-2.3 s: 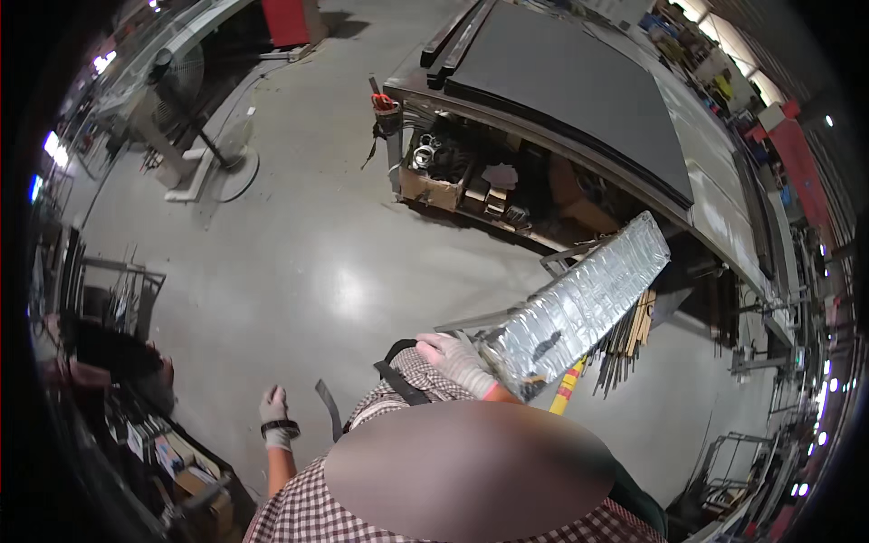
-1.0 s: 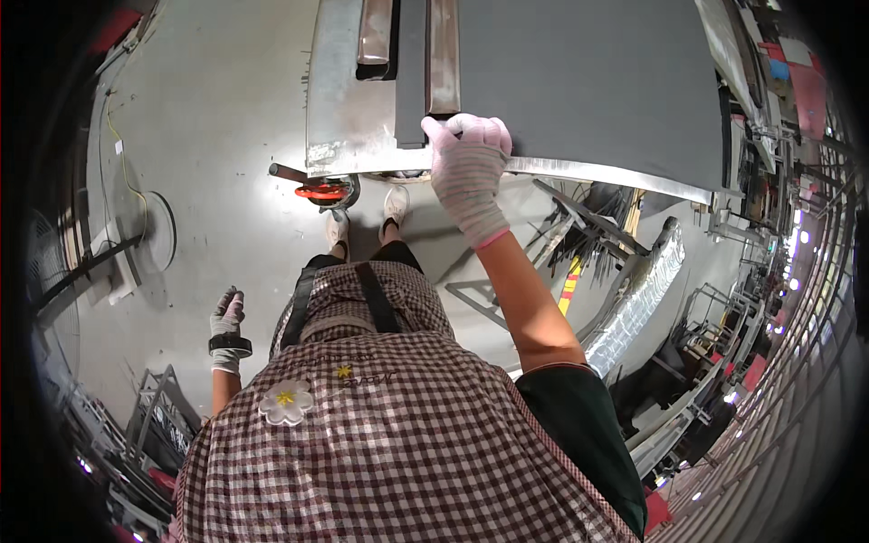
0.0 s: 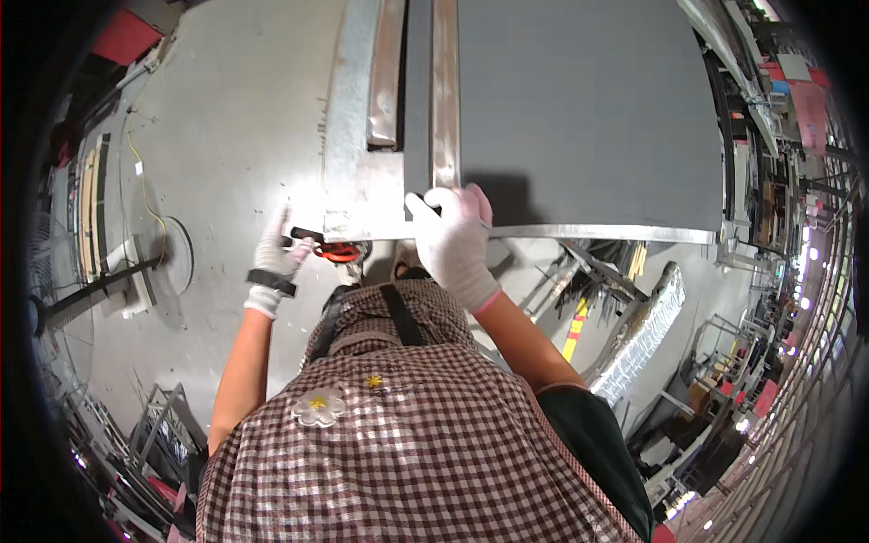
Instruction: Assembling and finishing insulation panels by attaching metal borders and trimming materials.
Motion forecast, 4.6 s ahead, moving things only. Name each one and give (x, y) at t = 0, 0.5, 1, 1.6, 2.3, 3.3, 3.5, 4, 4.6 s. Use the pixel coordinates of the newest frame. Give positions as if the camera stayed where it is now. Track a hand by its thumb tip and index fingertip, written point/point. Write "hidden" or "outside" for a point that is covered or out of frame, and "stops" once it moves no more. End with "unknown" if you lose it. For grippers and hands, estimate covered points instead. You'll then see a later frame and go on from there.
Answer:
knife with brown handle: (308, 235) hidden hidden (628, 263) (650, 262) (666, 305) (688, 265) (684, 262) (680, 230)
left hand: (307, 241)/(291, 207) (304, 280)/(304, 270) (316, 386)/(305, 374) (547, 331)/(555, 318) (692, 289)/(696, 285) (709, 208)/(718, 195) (714, 221)/(726, 199) (696, 218)/(706, 204) (702, 213)/(704, 202)
right hand: (426, 219)/(419, 206) (384, 302)/(385, 288) (286, 356)/(275, 338) (638, 309)/(643, 302) (658, 285)/(655, 288) (671, 311)/(671, 307) (701, 288)/(705, 280) (705, 280)/(711, 267) (704, 253)/(707, 240)

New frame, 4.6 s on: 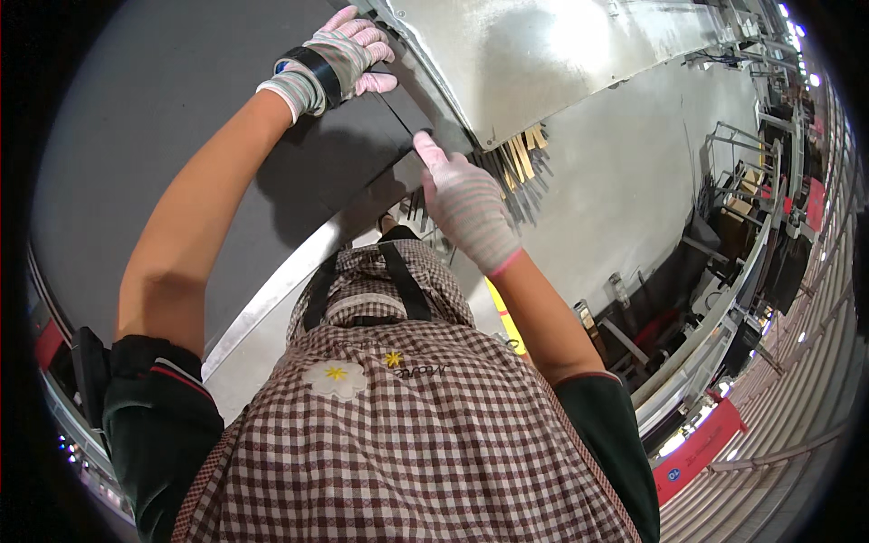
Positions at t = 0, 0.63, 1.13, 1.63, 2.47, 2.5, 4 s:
knife with brown handle: (407, 129) (427, 170) (446, 201) (188, 132) (84, 253) stops
narrow dark gray offcut strip: (411, 88) (411, 88) (411, 88) (411, 88) outside outside (418, 30)
left hand: (385, 81)/(385, 51) (372, 85)/(374, 55) (373, 83)/(377, 52) (380, 130)/(382, 82) (400, 119)/(398, 89) (409, 118)/(408, 84) (363, 144)/(364, 106)
right hand: (429, 175)/(425, 136) (445, 215)/(438, 174) (472, 245)/(468, 217) (283, 81)/(311, 53) (379, 45)/(378, 57) (391, 41)/(388, 54) (489, 146)/(497, 126)

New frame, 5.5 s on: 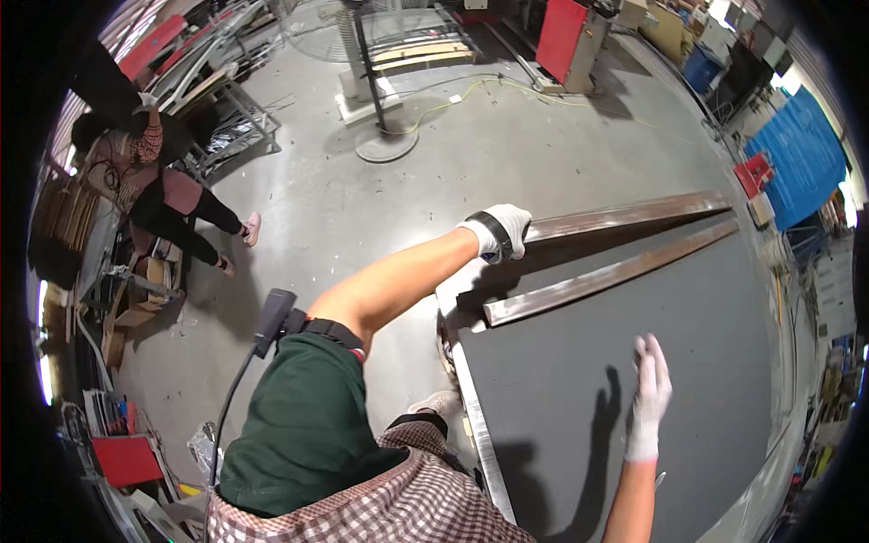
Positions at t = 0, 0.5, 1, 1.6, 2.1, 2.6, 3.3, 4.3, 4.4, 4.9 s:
long rusty metal bar: (604, 219) (560, 250) (715, 516) outside outside outside outside outside outside hidden
left hand: (514, 253)/(515, 235) (300, 332)/(302, 276) (490, 451)/(516, 408) (488, 411)/(457, 380) (509, 421)/(472, 400) (483, 419)/(446, 400) (285, 277)/(277, 248) (316, 416)/(333, 421) (293, 374)/(306, 373) (217, 348)/(213, 331)
right hand: (651, 357)/(652, 340) (585, 219)/(556, 232) (713, 483)/(718, 462) outside outside outside (500, 520)/(530, 525) outside outside (291, 361)/(290, 339)

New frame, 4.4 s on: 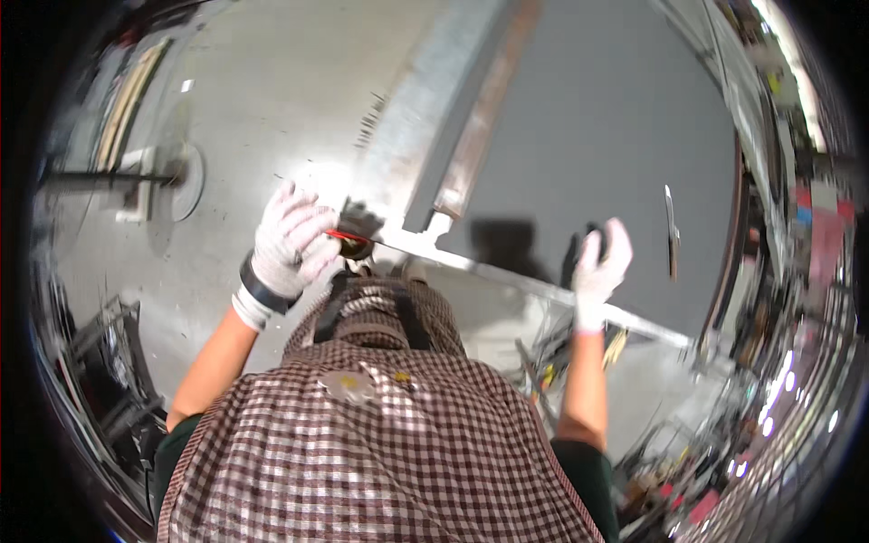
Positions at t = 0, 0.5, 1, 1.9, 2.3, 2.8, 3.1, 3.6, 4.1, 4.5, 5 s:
bench with worn gray and yellow top: hidden (76, 369) (76, 369) (76, 369) (80, 375) (102, 400) (122, 392) hidden hidden hidden hidden
long brown metal bar: hidden hidden (116, 467) (116, 467) (116, 467) (116, 467) (116, 467) (102, 452) hidden hidden hidden
left hand: (330, 246)/(334, 218) (277, 370)/(259, 369) (167, 422)/(160, 424) (114, 446)/(115, 452) (108, 428)/(113, 440) (93, 403)/(95, 391) (87, 431)/(91, 442) (92, 432)/(97, 434) unknown
right hand: (596, 237)/(611, 225) (317, 253)/(294, 238) (159, 339)/(149, 330) (68, 318)/(80, 317) (70, 312)/(74, 309) (112, 402)/(122, 392) (118, 402)/(126, 407) (74, 377)/(73, 371) unknown

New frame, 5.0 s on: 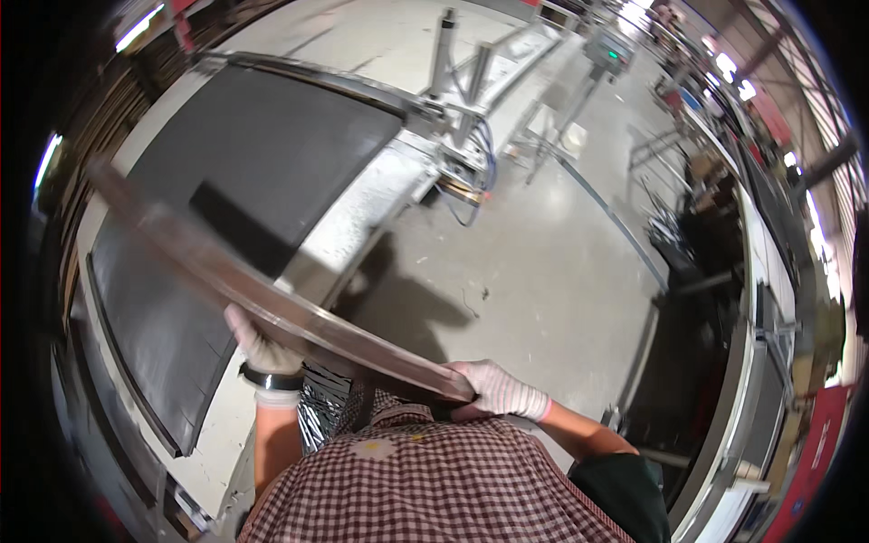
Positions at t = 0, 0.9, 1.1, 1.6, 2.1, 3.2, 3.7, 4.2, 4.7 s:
long brown metal bar: (265, 301) (331, 58) (331, 54) (324, 48) hidden (319, 52) (291, 79) (266, 99) (244, 102)
long tape-wrapped wooden block: hidden (322, 78) (322, 78) (318, 79) (313, 51) outside stops
large dark gray sheet stack: (231, 204) (231, 204) (231, 204) (231, 204) (231, 204) (231, 204) (231, 204) (231, 204) (218, 292)
long dark metal bar: (119, 360) (119, 360) (119, 360) (119, 360) (119, 360) (119, 360) (119, 360) (119, 360) (112, 395)
left hand: (228, 311)/(248, 284) (270, 173)/(256, 157) (290, 162)/(269, 146) (374, 127)/(359, 113) (368, 127)/(358, 112) (364, 114)/(357, 108) (357, 145)/(350, 135) (326, 164)/(311, 143) (175, 478)/(173, 507)
right hand: (456, 417)/(435, 371) (354, 70)/(362, 59) (367, 70)/(368, 59) (346, 89)/(341, 74) (321, 41)/(325, 38) (331, 69)/(336, 68) (319, 83)/(314, 92) (319, 42)/(320, 42) (280, 108)/(296, 109)

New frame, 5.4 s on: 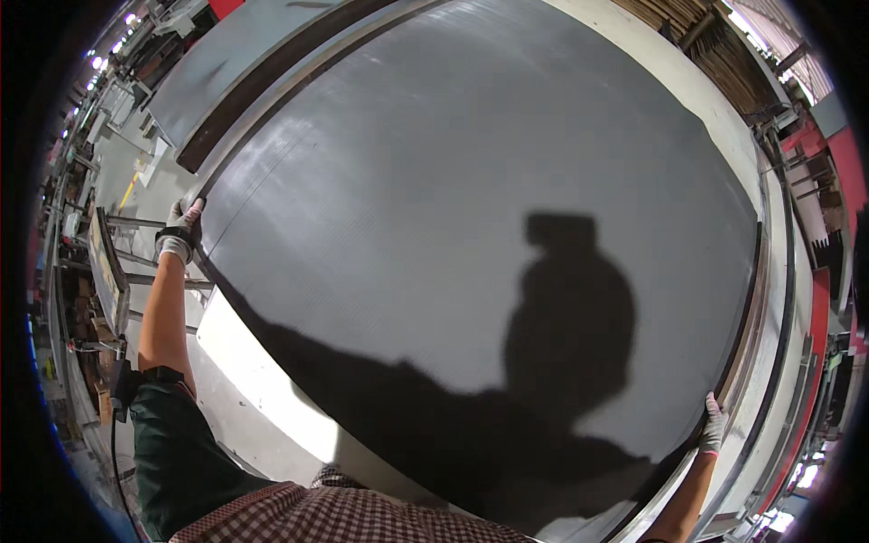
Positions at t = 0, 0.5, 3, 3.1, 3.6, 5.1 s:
long brown metal bar: (730, 380) (697, 310) (328, 375) (339, 422) (363, 348) hidden
large dark gray sheet stack: (482, 251) (411, 221) (323, 37) (323, 37) (323, 37) hidden
long dark metal bar: (301, 84) (233, 94) hidden hidden (78, 150) hidden
left hand: (200, 200)/(190, 198) (159, 207)/(148, 202) (263, 503)/(267, 499) (248, 486)/(256, 485) (156, 450)/(158, 443) (76, 322)/(77, 325)
right hand: (712, 395)/(712, 395) (693, 318)/(694, 324) (403, 451)/(408, 437) (378, 459)/(392, 439) (320, 410)/(337, 413) (89, 230)/(90, 224)

